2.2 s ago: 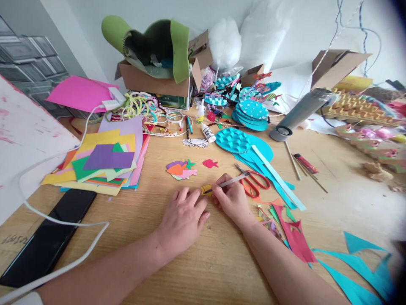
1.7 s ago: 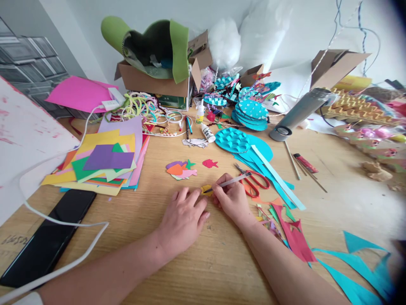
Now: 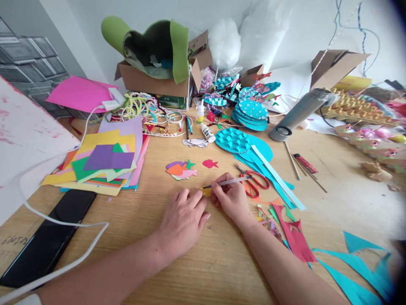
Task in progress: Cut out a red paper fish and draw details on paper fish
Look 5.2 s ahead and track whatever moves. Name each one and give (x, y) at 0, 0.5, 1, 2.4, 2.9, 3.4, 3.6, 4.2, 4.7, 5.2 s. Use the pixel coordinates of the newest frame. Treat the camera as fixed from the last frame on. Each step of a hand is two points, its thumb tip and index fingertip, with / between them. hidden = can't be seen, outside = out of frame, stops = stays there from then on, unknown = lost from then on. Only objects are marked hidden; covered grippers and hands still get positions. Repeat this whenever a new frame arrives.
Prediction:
left hand: (208, 214)/(209, 204) (206, 213)/(206, 202) (207, 214)/(208, 202) (207, 213)/(204, 209) stops

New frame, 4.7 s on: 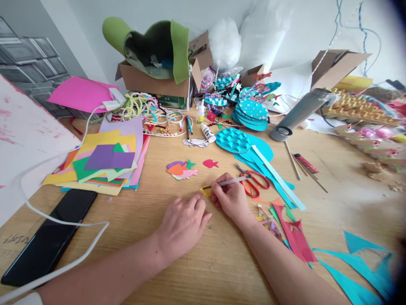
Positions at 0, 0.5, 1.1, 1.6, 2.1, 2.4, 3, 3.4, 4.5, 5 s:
white pen with black tip: (226, 182) (226, 182) (226, 182) (226, 182) (226, 182) (226, 182) (226, 182) (241, 182) (227, 186) (223, 186)
right hand: (211, 183)/(215, 187) (210, 184)/(215, 187) (212, 183)/(215, 187) (212, 183)/(215, 186) (211, 184)/(215, 187) (211, 184)/(215, 187) (211, 183)/(215, 187) (224, 175)/(227, 182) (217, 185)/(214, 179) (222, 191)/(213, 182)

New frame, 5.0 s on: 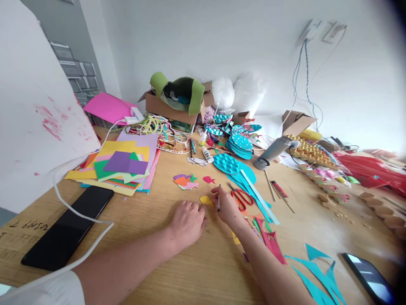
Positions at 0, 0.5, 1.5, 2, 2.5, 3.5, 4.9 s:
white pen with black tip: (219, 198) (222, 184) (189, 183) (188, 178) (198, 177) (219, 211) (228, 195)
yellow paper fish: (206, 200) (211, 182) stops
orange paper fish: (181, 181) (181, 181) (181, 181) (180, 182) (186, 182) (201, 203) (206, 202)
left hand: (206, 219)/(205, 209) (206, 219)/(206, 200) (223, 257)/(207, 243) (221, 251)/(208, 242) (219, 246)/(209, 241) (212, 226)/(207, 213) (210, 222)/(207, 209)
right hand: (218, 203)/(211, 194) (220, 184)/(216, 179) (186, 184)/(181, 181) (186, 183)/(180, 178) (193, 181)/(188, 177) (210, 201)/(205, 203) (213, 191)/(215, 193)

